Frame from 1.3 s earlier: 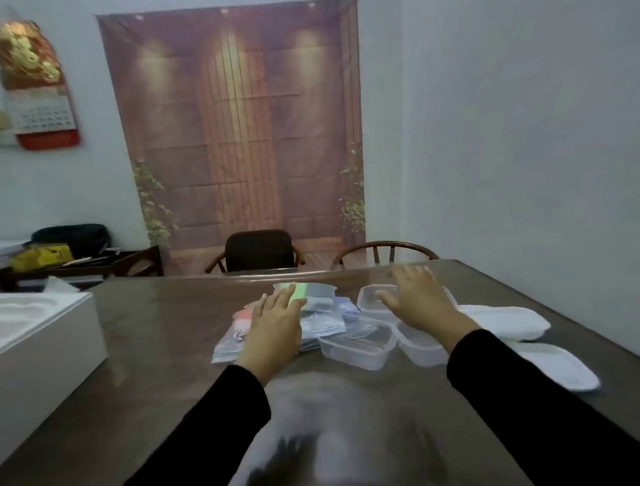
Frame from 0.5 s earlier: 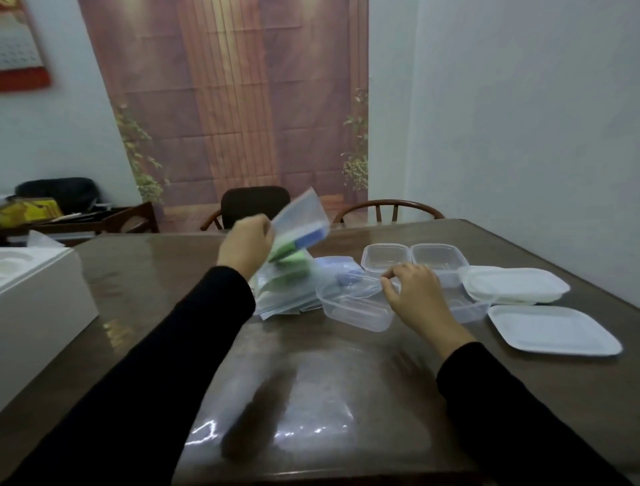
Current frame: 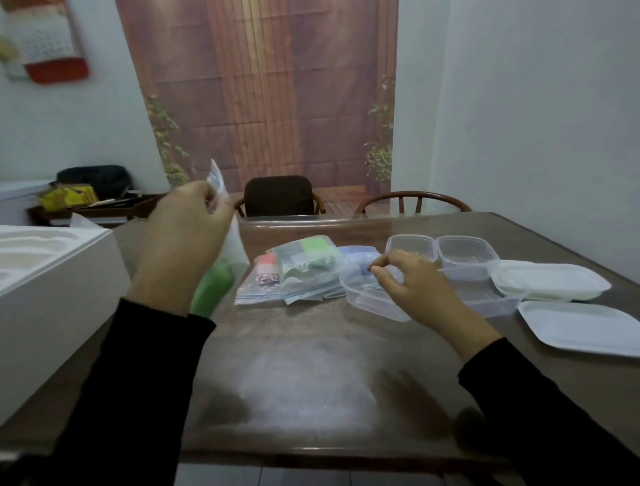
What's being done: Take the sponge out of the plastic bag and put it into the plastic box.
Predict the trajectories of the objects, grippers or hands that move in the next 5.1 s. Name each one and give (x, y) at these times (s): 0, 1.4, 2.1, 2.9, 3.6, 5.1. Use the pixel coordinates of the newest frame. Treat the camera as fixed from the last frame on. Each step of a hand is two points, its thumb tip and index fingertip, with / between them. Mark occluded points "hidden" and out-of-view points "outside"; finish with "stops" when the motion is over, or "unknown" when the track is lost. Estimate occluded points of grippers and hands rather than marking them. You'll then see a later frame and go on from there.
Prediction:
clear zip bag: (222, 256) (317, 351) (318, 353) (318, 350) (318, 347) (309, 336)
blue sponge with dark scouring pad: hidden (279, 322) (281, 322) (282, 320) hidden (311, 311)
green sponge: (211, 288) (288, 364) (284, 359) (284, 358) (290, 359) (293, 353)
left hand: (222, 189)/(221, 208) (350, 340)/(353, 345) (353, 343)/(356, 349) (345, 339)/(350, 348) (325, 299)/(329, 307) (268, 301)/(271, 288)
right hand: (375, 266)/(370, 269) (347, 345)/(340, 346) (353, 340)/(358, 351) (352, 321)/(347, 321) (341, 359)/(338, 316) (317, 321)/(316, 303)

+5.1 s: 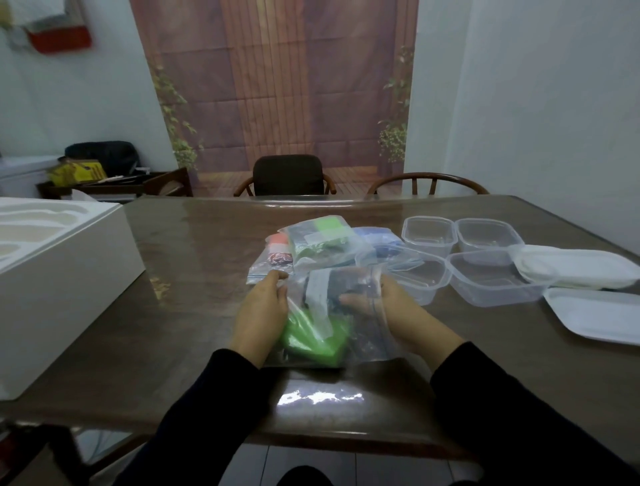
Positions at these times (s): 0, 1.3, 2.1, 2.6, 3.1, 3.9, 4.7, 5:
clear zip bag: (330, 318) (321, 316) (310, 310) (310, 310) (310, 310) (310, 310) (305, 323) (302, 324)
blue sponge with dark scouring pad: (328, 293) (433, 266) (457, 249) (416, 282) (407, 297) (413, 295) stops
green sponge: (316, 336) (305, 315) (305, 315) (305, 315) (305, 315) (305, 315) (289, 330) (289, 335)
clear plastic box: (415, 276) (415, 276) (422, 284) (410, 292) (407, 294) (403, 289) stops
left hand: (282, 280)/(285, 268) (298, 301)/(269, 276) (387, 292)/(405, 292) (404, 310)/(373, 263) (404, 310)/(370, 261) (285, 268)/(275, 261) (264, 298)/(262, 300) (263, 297)/(261, 301)
right hand: (335, 303)/(333, 285) (446, 255)/(445, 247) (470, 248)/(472, 233) (417, 265)/(419, 264) (416, 278)/(391, 279) (375, 266)/(371, 268) (338, 309)/(332, 297) (294, 320)/(312, 331)

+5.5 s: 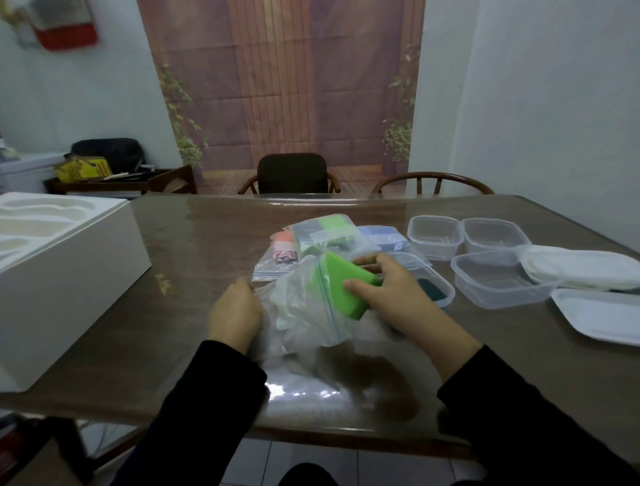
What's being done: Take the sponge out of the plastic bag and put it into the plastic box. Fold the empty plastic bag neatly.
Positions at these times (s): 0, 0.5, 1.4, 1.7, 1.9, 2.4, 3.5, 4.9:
clear zip bag: (302, 311) (309, 302) (309, 302) (309, 302) (309, 302) (309, 302) (311, 323) (309, 326)
green sponge: (345, 284) (434, 234) (394, 267) (392, 267) (389, 270) (385, 274) (406, 273) (406, 273)
left hand: (250, 293)/(248, 294) (379, 276)/(373, 260) (414, 308)/(415, 299) (419, 310)/(414, 296) (417, 310)/(414, 296) (418, 309)/(414, 297) (271, 295)/(276, 302) (278, 281)/(272, 292)
right hand: (345, 280)/(350, 264) (448, 226)/(438, 214) (403, 253)/(395, 248) (404, 253)/(395, 249) (401, 261)/(383, 256) (396, 275)/(381, 268) (337, 326)/(335, 317) (334, 311)/(344, 289)

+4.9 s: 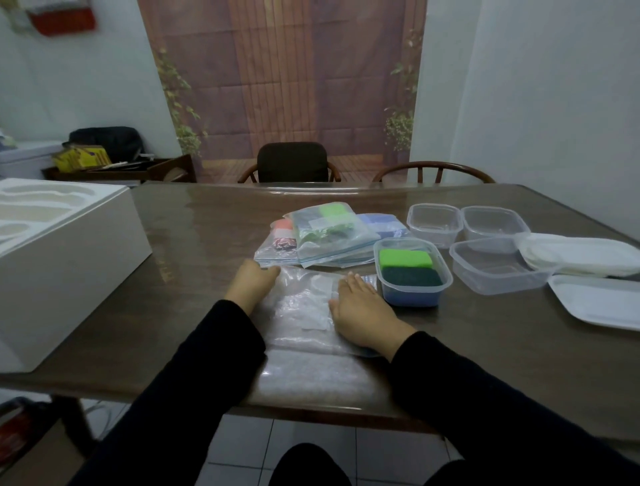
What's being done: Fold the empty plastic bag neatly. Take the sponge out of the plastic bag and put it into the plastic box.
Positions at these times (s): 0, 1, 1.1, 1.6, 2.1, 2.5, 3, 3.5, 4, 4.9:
clear zip bag: (308, 311) (220, 324) stops
clear zip bag: (332, 233) (332, 233) (332, 233) (332, 233) (326, 222) (324, 221) (320, 231) (355, 187) (381, 301) (414, 329)
green sponge: (336, 216) (336, 216) (336, 216) (336, 216) (336, 209) (336, 210) (331, 222) (358, 217) (384, 342) (381, 327)
green sponge with dark scouring pad: (310, 222) (310, 222) (310, 222) (308, 222) (306, 221) (306, 220) (300, 231) (377, 202) (366, 345) (409, 359)
left hand: (278, 267)/(272, 278) (180, 304)/(151, 303) (185, 308)/(155, 300) (339, 235)/(333, 231) (349, 254)/(340, 254) (337, 258)/(335, 257) (338, 260)/(336, 257) (335, 155)/(346, 159) (390, 241)/(405, 242) (419, 255)/(437, 271)
right hand: (332, 297)/(342, 275) (312, 308)/(311, 292) (311, 304)/(307, 284) (394, 255)/(387, 250) (490, 259)/(482, 258) (483, 260)/(474, 259) (486, 260)/(476, 258) (478, 234)/(466, 233) (421, 235)/(401, 242) (421, 255)/(420, 258)

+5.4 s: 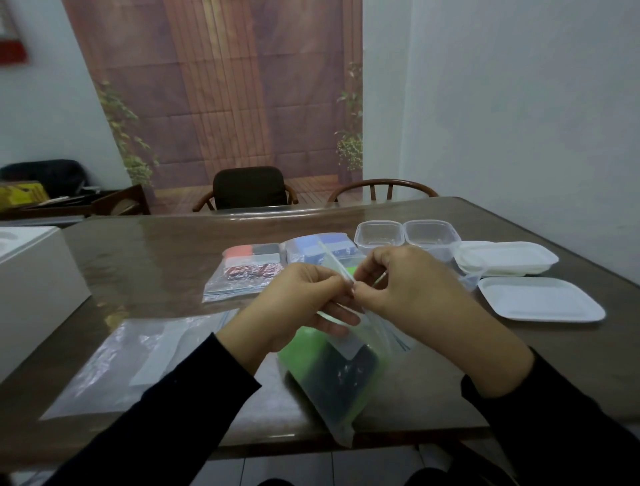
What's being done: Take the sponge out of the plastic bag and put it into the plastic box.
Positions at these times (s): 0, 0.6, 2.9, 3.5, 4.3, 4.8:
clear zip bag: (342, 351) (345, 351) (392, 364) (391, 366) (395, 373) (396, 373)
green sponge: (302, 351) (301, 355) (369, 328) (472, 316) (423, 276) (424, 281)
green sponge with dark scouring pad: (340, 383) (340, 384) hidden (355, 393) stops
left hand: (352, 282)/(364, 300) (358, 282)/(369, 297) (355, 341)/(351, 318) (351, 343)/(368, 338) (348, 341)/(363, 338) (348, 339)/(363, 336)
right hand: (345, 281)/(352, 278) (353, 270)/(357, 276) (475, 343)/(469, 352) (481, 295)/(474, 299) (433, 271)/(429, 275) (431, 283)/(420, 272)

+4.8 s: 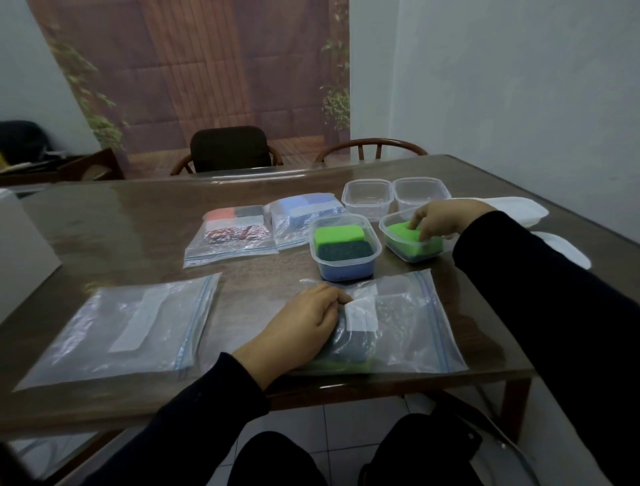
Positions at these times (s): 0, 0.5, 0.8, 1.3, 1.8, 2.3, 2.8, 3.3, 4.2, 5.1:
clear zip bag: (385, 329) (385, 326) (381, 326) (366, 322) (371, 320) (379, 323) stops
green sponge with dark scouring pad: (343, 351) (343, 351) (343, 351) (343, 351) (347, 337) (457, 289) (476, 189) (446, 214) (440, 226) (442, 227)
left hand: (336, 297)/(352, 294) (336, 298)/(350, 295) (333, 295)/(349, 294) (324, 294)/(342, 295) (324, 293)/(341, 293) (332, 314)/(347, 302) (413, 212)/(405, 211) (427, 225)/(430, 220) (426, 222)/(414, 225) (417, 206)/(407, 200)
right hand: (420, 240)/(410, 229) (422, 223)/(412, 222) (427, 286)/(424, 284) (361, 318)/(367, 339) (385, 300)/(374, 297) (474, 265)/(468, 272) (501, 174)/(501, 180) (460, 205)/(466, 208) (448, 222)/(430, 217) (442, 203)/(433, 192)

